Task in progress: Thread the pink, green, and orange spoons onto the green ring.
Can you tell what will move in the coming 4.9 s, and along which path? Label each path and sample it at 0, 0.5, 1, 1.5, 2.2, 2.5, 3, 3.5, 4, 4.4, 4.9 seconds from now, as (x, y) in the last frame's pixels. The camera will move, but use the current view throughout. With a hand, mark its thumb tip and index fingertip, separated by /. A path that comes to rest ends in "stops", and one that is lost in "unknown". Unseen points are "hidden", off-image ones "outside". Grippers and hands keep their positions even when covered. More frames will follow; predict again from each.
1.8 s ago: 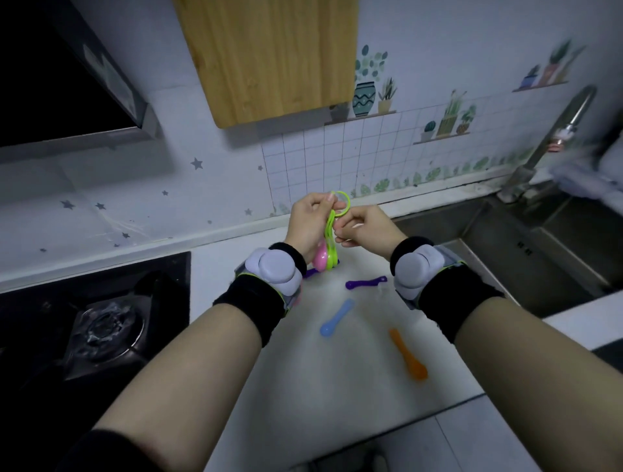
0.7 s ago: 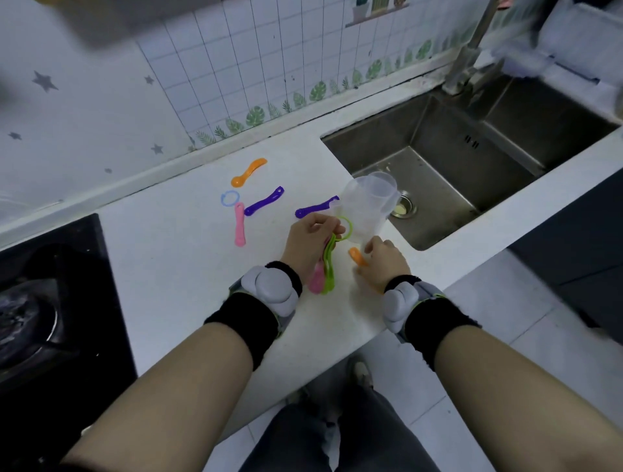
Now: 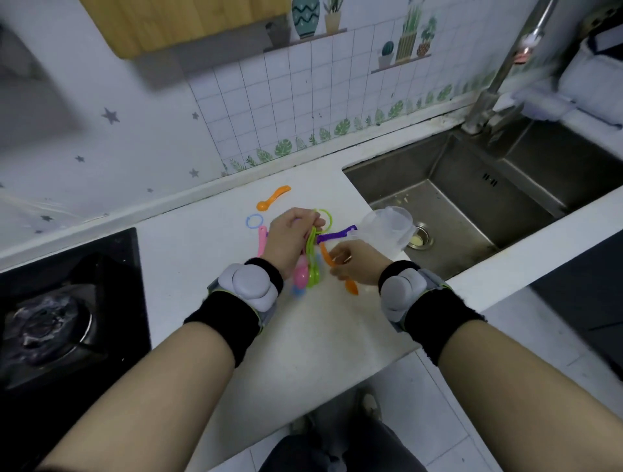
green ring with pink and green spoons: (311, 252) (256, 160) (234, 109) (205, 74) (196, 34) (199, 28) (206, 24) (201, 24) (266, 120) (338, 181) (413, 248)
large orange measuring spoon: (338, 269) (289, 149) (274, 53) outside outside outside outside (223, 12) (280, 122) (352, 187) (430, 257)
left hand: (313, 214)/(318, 219) (246, 102)/(255, 108) (221, 40)/(231, 46) (200, 5)/(208, 12) outside/(198, 7) outside/(199, 0) outside/(203, 0) outside (243, 51)/(256, 56) (339, 126)/(347, 133) (425, 199)/(437, 211)
right hand: (332, 270)/(328, 263) (287, 153)/(276, 134) (261, 47)/(255, 58) (235, 2)/(224, 11) outside outside outside (208, 12)/(198, 3) (260, 95)/(254, 84) (347, 128)/(330, 130) (437, 201)/(416, 210)

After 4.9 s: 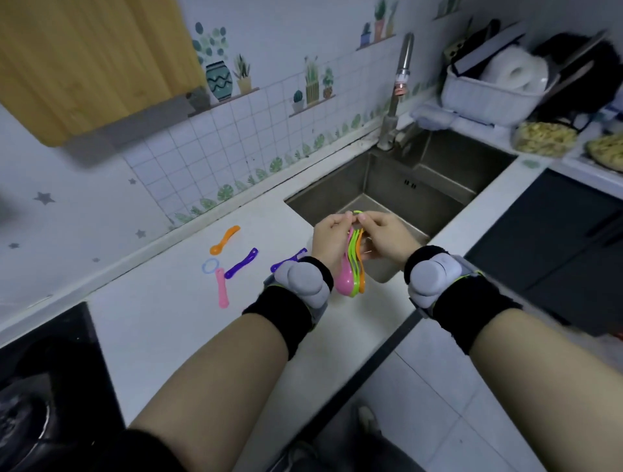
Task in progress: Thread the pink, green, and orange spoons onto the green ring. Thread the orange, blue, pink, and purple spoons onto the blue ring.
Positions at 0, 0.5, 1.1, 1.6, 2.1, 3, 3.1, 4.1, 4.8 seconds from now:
green ring with pink and green spoons: (350, 257) (365, 300) (360, 314) (356, 316) (343, 326) stops
large orange measuring spoon: (361, 262) (378, 302) (367, 308) (367, 311) (355, 302) stops
blue plastic ring: (210, 265) (210, 265) (210, 265) (210, 265) (210, 265) (210, 265) (210, 265) (206, 260) (193, 260)
left hand: (349, 215)/(360, 223) (369, 266)/(374, 271) (358, 282)/(364, 286) (353, 289)/(357, 287) (346, 288)/(349, 287) (213, 272)/(217, 269) (204, 269)/(206, 266) (197, 263)/(199, 256) (184, 256)/(187, 257)
right hand: (359, 214)/(346, 225) (377, 261)/(365, 269) (369, 281)/(361, 292) (366, 288)/(366, 291) (357, 279)/(354, 281) (241, 264)/(236, 265) (232, 259)/(227, 260) (214, 253)/(211, 248) (226, 243)/(218, 234)

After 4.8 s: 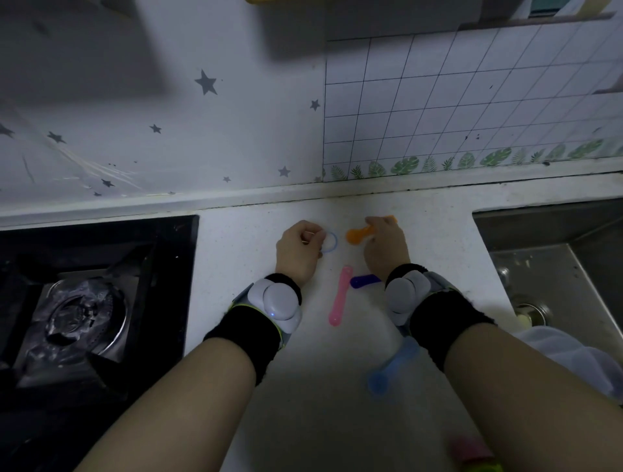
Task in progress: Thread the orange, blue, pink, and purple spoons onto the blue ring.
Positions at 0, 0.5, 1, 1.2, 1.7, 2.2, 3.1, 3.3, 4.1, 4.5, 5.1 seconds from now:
blue plastic ring: (327, 241) (325, 242) (330, 244) (336, 236) (385, 188) (481, 49) outside outside hidden outside (450, 114)
small orange measuring spoon: (368, 231) (368, 222) (359, 242) (366, 233) (423, 178) (536, 77) outside outside outside (479, 10) (405, 207)
left hand: (319, 231)/(322, 234) (319, 232)/(321, 235) (323, 232)/(325, 236) (330, 224)/(333, 229) (383, 168)/(386, 170) (482, 2)/(491, 10) outside outside unknown
right hand: (374, 239)/(368, 218) (362, 242)/(354, 241) (355, 242)/(358, 230) (362, 236)/(377, 202) (413, 185)/(415, 145) outside/(523, 15) outside unknown

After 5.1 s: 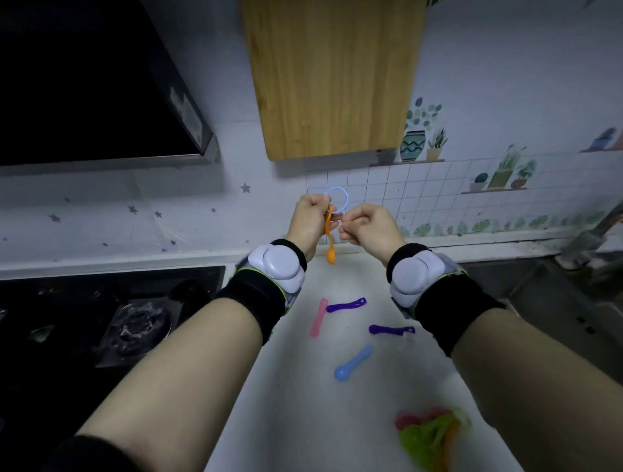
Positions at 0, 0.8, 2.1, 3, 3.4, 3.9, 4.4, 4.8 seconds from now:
blue plastic ring: (336, 200) (338, 308) (336, 283) (341, 201) (333, 192) (326, 188) (326, 174) (328, 146)
small orange measuring spoon: (330, 236) (323, 335) (320, 310) (314, 230) (292, 215) (263, 194) (261, 183) (308, 190)
blue measuring spoon: (353, 363) (351, 367) (350, 316) (365, 208) (353, 191) (345, 181) (340, 180) (336, 182)
left hand: (324, 198)/(332, 202) (330, 302)/(332, 307) (330, 276)/(331, 283) (332, 192)/(336, 198) (329, 179)/(331, 184) (328, 174)/(330, 180) (325, 158)/(329, 165) (317, 138)/(325, 141)
right hand: (350, 226)/(346, 225) (355, 340)/(354, 344) (340, 310)/(353, 309) (362, 203)/(354, 192) (366, 190)/(346, 184) (373, 172)/(343, 169) (368, 171)/(342, 173) (331, 184)/(327, 176)

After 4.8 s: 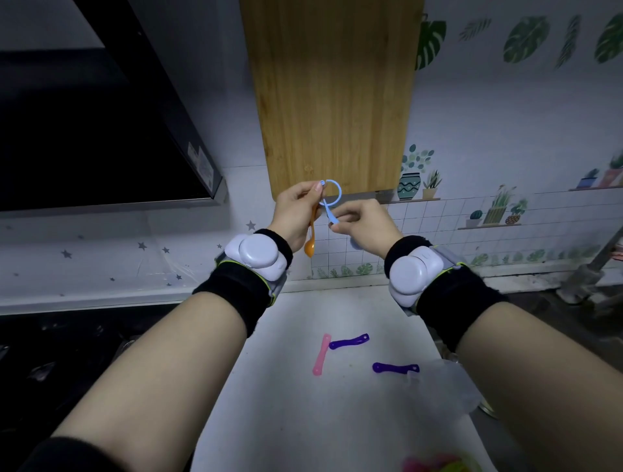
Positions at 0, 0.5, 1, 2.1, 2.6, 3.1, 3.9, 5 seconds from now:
blue plastic ring: (330, 192) (339, 191) (340, 232) (317, 302) (311, 303) (319, 271) (341, 248) (339, 245)
small orange measuring spoon: (311, 232) (331, 234) (326, 274) (304, 329) (297, 330) (303, 303) (319, 283) (282, 254)
blue measuring spoon: (338, 224) (335, 231) (332, 266) (308, 328) (301, 328) (307, 301) (326, 279) hidden
light pink measuring spoon: (321, 354) (321, 354) (321, 354) (323, 356) (317, 345) (328, 289) (358, 243) (353, 241)
left hand: (319, 185)/(327, 187) (327, 187)/(334, 186) (331, 226)/(336, 228) (310, 296)/(314, 298) (304, 296)/(308, 299) (310, 265)/(314, 269) (332, 240)/(337, 243) (339, 232)/(341, 238)
right hand: (333, 226)/(329, 219) (327, 218)/(327, 219) (331, 243)/(327, 244) (320, 349)/(332, 359) (312, 353)/(323, 357) (321, 298)/(321, 303) (357, 248)/(355, 239) (362, 228)/(357, 236)

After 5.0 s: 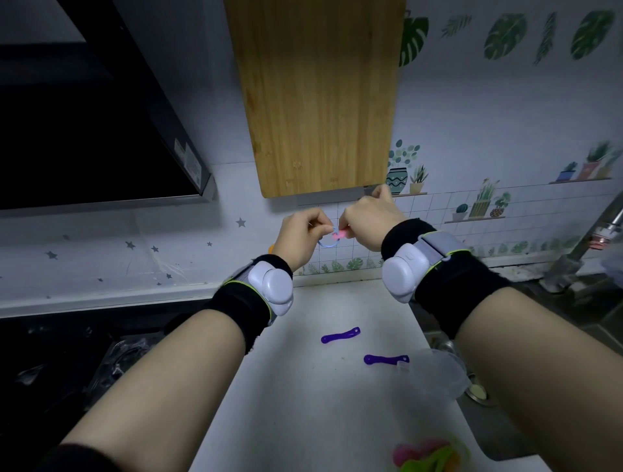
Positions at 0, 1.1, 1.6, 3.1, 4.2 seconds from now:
blue plastic ring: (328, 238) (329, 219) (322, 262) (309, 302) (325, 228)
small orange measuring spoon: (272, 249) (321, 265) (312, 300) (296, 334) (310, 271)
blue measuring spoon: hidden (325, 254) (317, 294) (302, 329) (315, 264)
light pink measuring spoon: (341, 235) (328, 253) (320, 291) (307, 326) (320, 262)
purple measuring spoon: (341, 336) (341, 336) (341, 336) (334, 323) (345, 246)
left hand: (328, 227)/(330, 232) (316, 212)/(320, 216) (314, 256)/(317, 261) (303, 295)/(307, 297) (314, 221)/(319, 225)
right hand: (350, 222)/(345, 229) (328, 248)/(330, 246) (342, 282)/(335, 280) (343, 318)/(349, 319) (351, 228)/(353, 232)

